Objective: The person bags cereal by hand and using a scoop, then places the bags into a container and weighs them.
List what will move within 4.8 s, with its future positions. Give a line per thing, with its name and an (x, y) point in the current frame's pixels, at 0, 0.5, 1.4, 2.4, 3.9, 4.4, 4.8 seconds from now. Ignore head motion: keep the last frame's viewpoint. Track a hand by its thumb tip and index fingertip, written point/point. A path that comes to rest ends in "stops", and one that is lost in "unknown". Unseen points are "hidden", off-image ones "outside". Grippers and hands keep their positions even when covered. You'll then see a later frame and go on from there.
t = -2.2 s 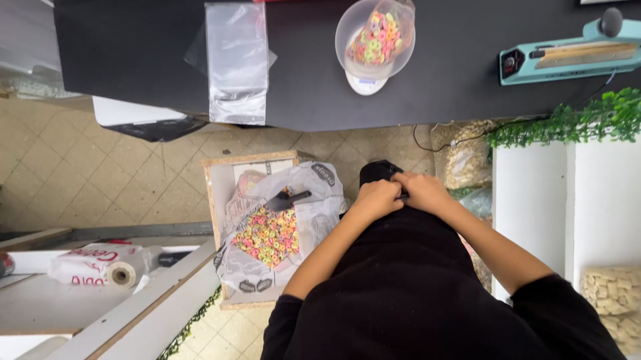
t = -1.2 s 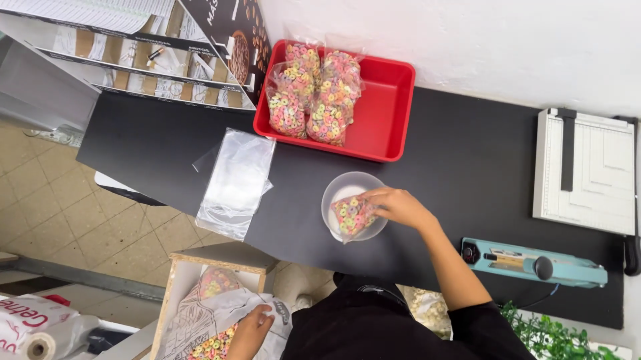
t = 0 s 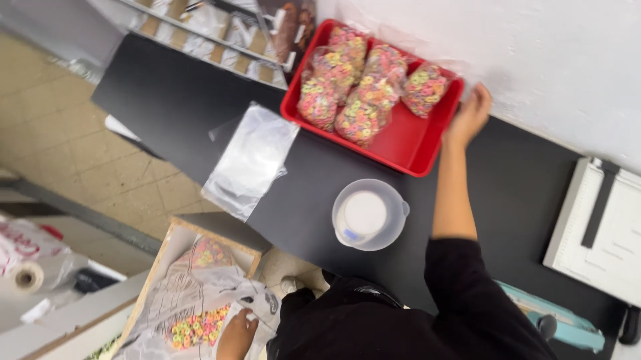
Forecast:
small clear cereal bag: hidden hidden hidden (207, 191) (205, 309) (196, 312) (222, 338)
large printed plastic bag of cereal: (200, 315) (194, 329) (190, 334) (188, 326) stops
left hand: (256, 320)/(252, 311) (208, 319)/(208, 297) outside outside outside outside outside
right hand: (473, 95)/(477, 85) (339, 235)/(340, 252) (226, 252)/(220, 255) (223, 218)/(215, 218) (185, 292)/(187, 278) (188, 327)/(187, 313) outside/(201, 357)

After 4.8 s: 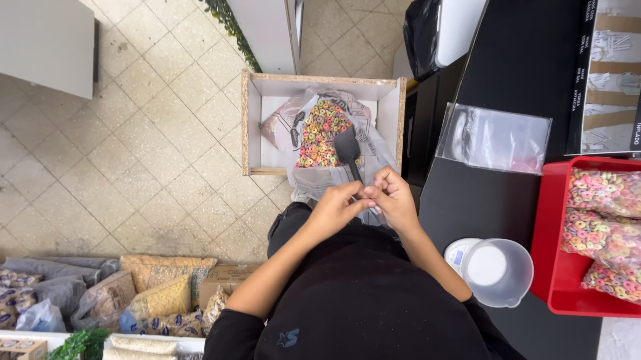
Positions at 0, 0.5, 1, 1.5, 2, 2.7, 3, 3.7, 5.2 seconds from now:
small clear cereal bag: (363, 188) (340, 164) (335, 187) (344, 179) (339, 172) (342, 174) (345, 174) (348, 183) (321, 181)
black scoop: (348, 149) (348, 149) (348, 149) (348, 149) (348, 149) (348, 149) (348, 149) (348, 149) (324, 137)
left hand: (374, 203)/(367, 201) (337, 174)/(331, 182) (320, 169)/(319, 166) (341, 190)/(337, 180) (318, 167)/(323, 156) (344, 184)/(336, 174) (309, 173)/(313, 161) (332, 186)/(336, 168) (296, 177)/(294, 179)
right hand: (366, 187)/(377, 188) (355, 174)/(352, 168) (351, 184)/(352, 187) (352, 166)/(356, 160) (344, 186)/(352, 167) (346, 169)/(355, 180) (369, 173)/(371, 184) (355, 169)/(353, 171) (335, 144)/(329, 129)

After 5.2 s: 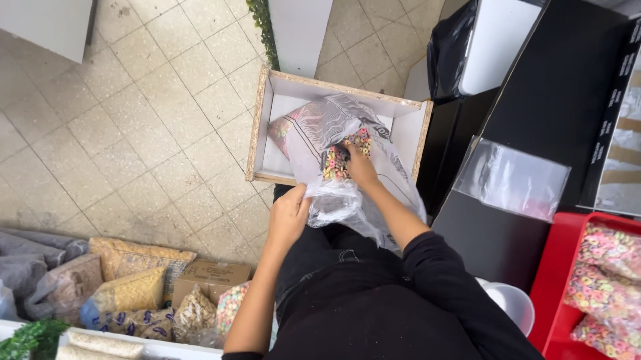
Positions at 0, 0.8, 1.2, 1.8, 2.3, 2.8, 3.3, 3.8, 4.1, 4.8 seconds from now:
small clear cereal bag: (334, 203) (360, 221) (342, 204) (364, 194) (352, 187) (354, 189) (353, 191) (353, 187) (353, 187) (355, 179)
black scoop: (340, 154) (345, 157) (347, 159) (385, 176) (373, 190) (370, 196) (368, 203) (374, 200) (380, 205) (386, 203)
left hand: (310, 198)/(307, 199) (340, 214)/(337, 214) (315, 197)/(307, 191) (357, 182)/(351, 182) (336, 165)/(332, 163) (348, 181)/(350, 164) (363, 177)/(354, 159) (348, 184)/(355, 166) (362, 177)/(355, 160) (350, 182)/(353, 157)
right hand: (349, 161)/(345, 144) (335, 172)/(329, 159) (344, 164)/(345, 150) (394, 183)/(388, 173) (381, 194)/(378, 183) (379, 219)/(381, 179) (376, 217)/(379, 185) (386, 209)/(390, 178) (395, 219)/(395, 186) (404, 220)/(403, 185)

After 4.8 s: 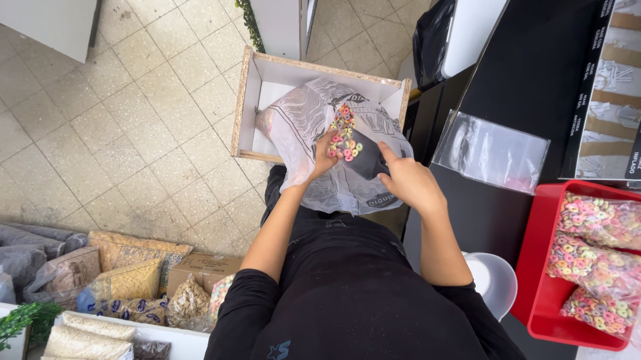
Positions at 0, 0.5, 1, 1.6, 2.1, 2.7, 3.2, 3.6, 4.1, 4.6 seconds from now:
small clear cereal bag: (342, 153) (341, 149) (338, 144) (343, 152) (341, 164) (335, 156) (332, 172) (320, 166) (317, 144) (321, 149)
black scoop: (362, 155) (362, 156) (366, 154) (375, 125) (359, 123) (347, 119) (346, 132) (347, 115) (357, 111) (360, 142)
left hand: (337, 156)/(339, 130) (335, 145)/(345, 126) (343, 144)/(343, 124) (337, 155)/(348, 133) (330, 155)/(344, 153) (330, 145)/(335, 137) (314, 172)/(318, 169) (313, 192)/(316, 178) (307, 170)/(309, 171) (313, 174)/(314, 177)
right hand: (382, 176)/(381, 144) (386, 184)/(377, 152) (392, 189)/(384, 154) (376, 156)/(385, 151) (351, 162)/(360, 163) (346, 157)/(352, 158) (357, 150)/(367, 153) (346, 122)/(350, 114) (370, 120)/(370, 111) (368, 141)/(371, 138)

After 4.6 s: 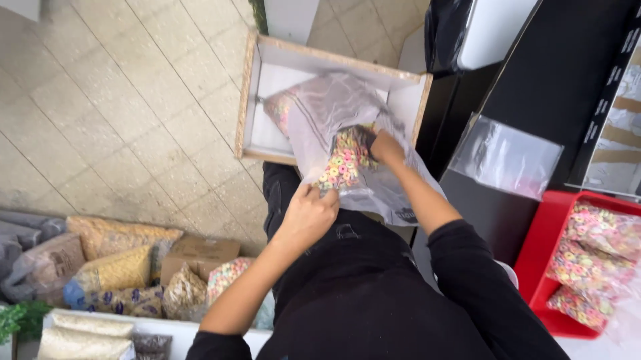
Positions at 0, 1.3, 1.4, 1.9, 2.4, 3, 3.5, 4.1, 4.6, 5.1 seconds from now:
small clear cereal bag: (340, 172) (341, 172) (337, 176) (349, 183) (351, 177) (352, 169) (352, 171) (354, 162) (350, 156) (354, 153)
black scoop: (369, 143) (335, 146) (339, 147) (358, 124) (367, 113) (367, 153) (360, 164) (366, 151) (363, 156) (388, 160)
left hand: (332, 200)/(332, 202) (334, 203)/(334, 204) (331, 209)/(331, 209) (351, 222)/(334, 209) (335, 183)/(335, 184) (334, 156)/(343, 143) (339, 156)/(353, 137) (344, 159)/(363, 140) (339, 156)/(349, 138) (334, 156)/(342, 139)
right hand: (377, 143)/(380, 139) (324, 141)/(326, 142) (336, 137)/(334, 135) (376, 146)/(372, 142) (390, 148)/(390, 133) (399, 189)/(399, 165) (391, 193)/(383, 171) (403, 184)/(397, 173) (392, 186)/(392, 177) (402, 191)/(403, 186)

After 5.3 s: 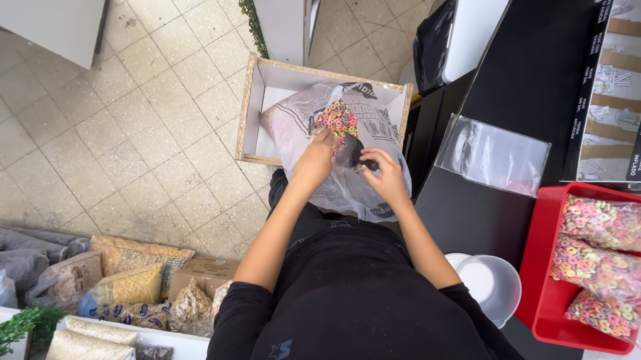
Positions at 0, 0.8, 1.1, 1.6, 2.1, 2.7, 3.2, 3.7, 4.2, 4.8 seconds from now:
small clear cereal bag: (340, 153) (362, 176) (375, 157) (372, 154) (371, 149) (456, 205) (507, 304) (503, 295) stops
black scoop: (351, 153) (332, 135) stops
left hand: (330, 158)/(332, 136) (355, 168)/(387, 155) (366, 165)/(363, 106) (372, 182)/(372, 140) (368, 175)/(366, 133) (415, 193)/(437, 159) (490, 293)/(542, 284) (487, 281)/(533, 280) (444, 199)/(472, 169) (370, 157)/(382, 151)
right hand: (362, 167)/(361, 159) (352, 186)/(358, 147) (358, 182)/(368, 140) (361, 188)/(379, 147) (388, 186)/(401, 137) (430, 220)/(472, 193) (477, 298)/(536, 302) (478, 301)/(544, 316) outside (568, 298)/(559, 297)

